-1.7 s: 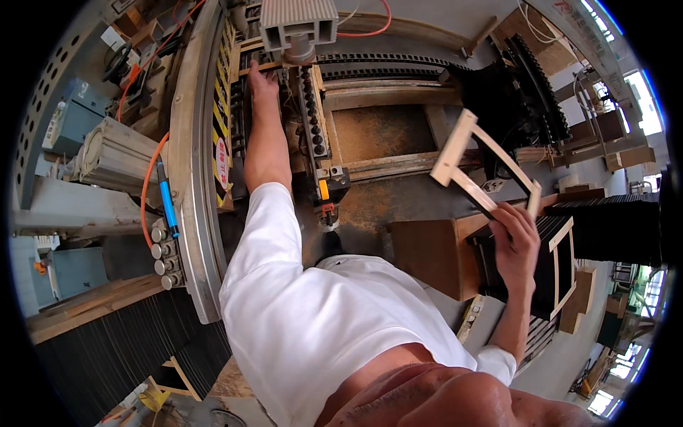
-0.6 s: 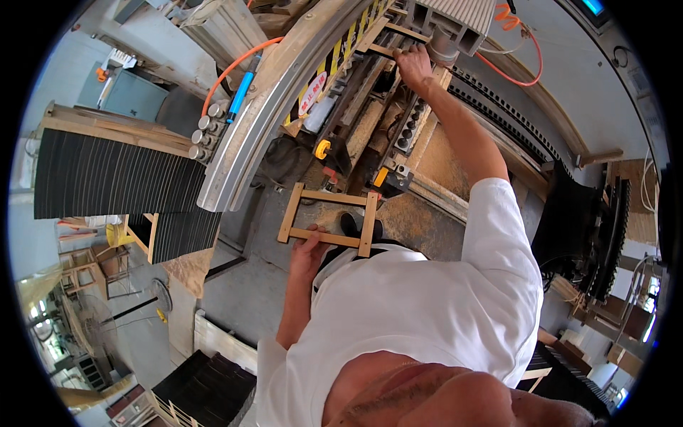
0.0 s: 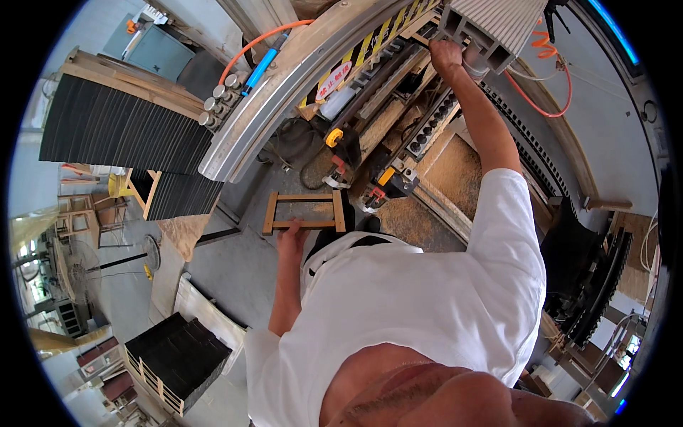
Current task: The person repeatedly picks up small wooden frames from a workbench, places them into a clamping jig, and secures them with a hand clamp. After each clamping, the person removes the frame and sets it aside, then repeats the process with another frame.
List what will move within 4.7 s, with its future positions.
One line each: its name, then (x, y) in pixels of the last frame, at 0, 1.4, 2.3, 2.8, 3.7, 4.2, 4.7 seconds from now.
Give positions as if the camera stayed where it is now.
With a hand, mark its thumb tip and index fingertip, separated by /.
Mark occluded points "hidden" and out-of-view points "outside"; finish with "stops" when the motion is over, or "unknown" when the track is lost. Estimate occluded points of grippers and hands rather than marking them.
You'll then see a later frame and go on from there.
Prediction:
small wooden frame: (304, 211) (145, 180) (136, 180) (138, 186) stops
small wooden frame: (438, 32) (392, 36) hidden hidden (450, 51) (421, 79) (325, 193)
small wooden frame: (495, 408) (495, 408) (495, 408) (481, 406) (501, 368) (489, 193) (425, 75)
left hand: (296, 221)/(296, 217) (129, 198)/(131, 195) (159, 185)/(147, 176) (288, 207)/(290, 201) (435, 47)/(431, 55) (419, 87)/(423, 88) (316, 207)/(321, 198)
right hand: (433, 48)/(432, 47) (333, 185)/(333, 178) (362, 257)/(366, 249) (456, 406)/(470, 406) (457, 395)/(471, 391) (469, 224)/(474, 211) (415, 88)/(412, 77)

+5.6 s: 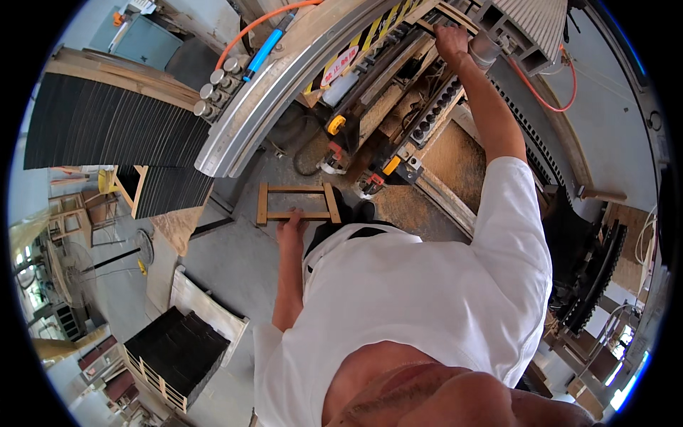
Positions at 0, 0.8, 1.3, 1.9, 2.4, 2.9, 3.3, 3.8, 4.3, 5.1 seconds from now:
small wooden frame: (298, 203) (254, 210) (132, 221) (129, 176) (125, 171) (126, 184) stops
small wooden frame: (440, 21) (450, 28) (447, 35) (447, 35) (447, 35) (447, 35) (447, 35) (452, 34) (434, 70) (315, 207)
small wooden frame: (474, 405) (474, 405) (474, 405) (474, 405) (474, 405) (474, 405) (474, 403) (501, 379) (500, 190) (435, 29)
left hand: (297, 212)/(295, 208) (255, 224)/(253, 219) (124, 241)/(126, 234) (131, 184)/(121, 180) (151, 184)/(142, 170) (233, 200)/(234, 196) (362, 140)/(364, 134) (432, 35)/(426, 41) (418, 68)/(422, 68) (299, 216)/(301, 211)
right hand: (442, 34)/(438, 33) (445, 32)/(443, 31) (390, 73)/(391, 62) (340, 213)/(342, 207) (364, 243)/(367, 232) (464, 372)/(476, 371) (456, 408)/(464, 407) (468, 396)/(478, 394) (483, 223)/(488, 216) (436, 48)/(433, 42)

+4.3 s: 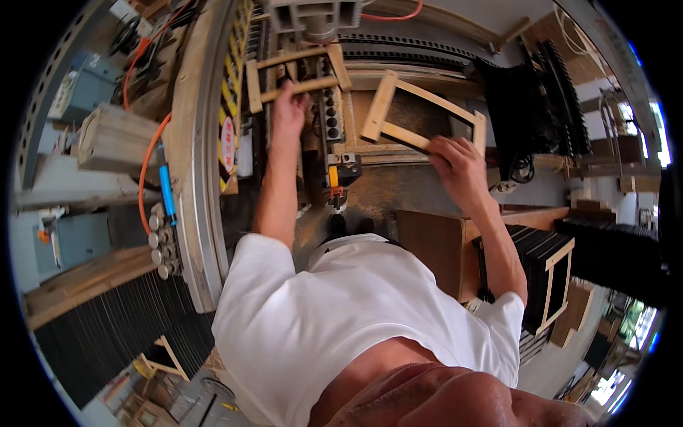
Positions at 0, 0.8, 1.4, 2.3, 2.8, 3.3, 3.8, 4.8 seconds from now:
small wooden frame: (298, 77) (306, 258) (301, 260) (233, 369) (157, 344) (157, 356) (166, 368) (161, 363)
small wooden frame: (425, 120) (272, 43) (272, 32) (279, 32) stops
small wooden frame: (556, 286) (556, 286) (556, 286) (556, 286) (556, 286) (556, 286) (556, 286) (563, 255)
left hand: (286, 85)/(289, 81) (302, 273)/(302, 268) (300, 269)/(298, 266) (240, 387)/(239, 385) (155, 367)/(158, 365) (178, 351)/(165, 349) (178, 351)/(167, 353) (282, 118)/(281, 113)
right hand: (435, 157)/(434, 149) (286, 56)/(279, 54) (281, 43)/(276, 43) (273, 43)/(269, 37) (308, 205)/(303, 198) (335, 252)/(331, 243) (411, 261)/(408, 251) (550, 285)/(557, 278)

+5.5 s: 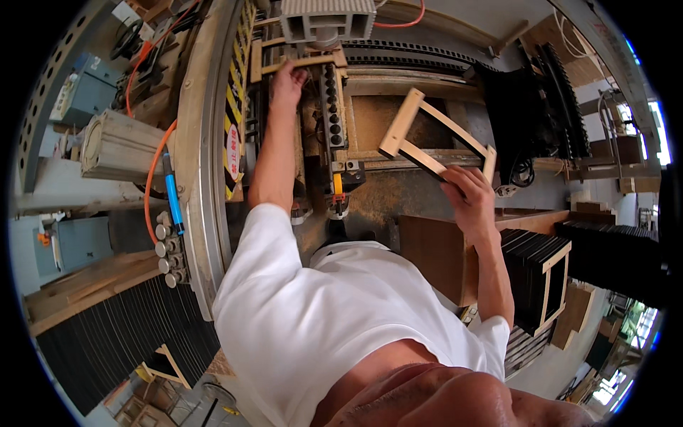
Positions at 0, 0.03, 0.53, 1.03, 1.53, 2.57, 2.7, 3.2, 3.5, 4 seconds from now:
small wooden frame: (297, 56) (302, 61) (307, 229) (297, 268) (285, 285) (235, 357) (225, 350) (218, 339) (219, 340) (220, 350)
small wooden frame: (438, 144) (430, 138) (298, 81) (278, 41) (283, 34) hidden hidden hidden hidden hidden
left hand: (289, 61)/(292, 61) (292, 69)/(295, 68) (297, 252)/(294, 242) (298, 287)/(294, 281) (290, 297)/(287, 295) (237, 366)/(238, 366) (223, 359)/(225, 358) (216, 344)/(219, 346) (221, 344)/(222, 346) (265, 324)/(266, 323)
right hand: (448, 185)/(448, 174) (439, 177)/(438, 167) (307, 99)/(295, 94) (293, 56)/(289, 55) (292, 47)/(290, 47) (290, 204)/(284, 198) (319, 251)/(316, 248) (357, 273)/(357, 268) (349, 283)/(347, 279) (374, 272)/(372, 261)

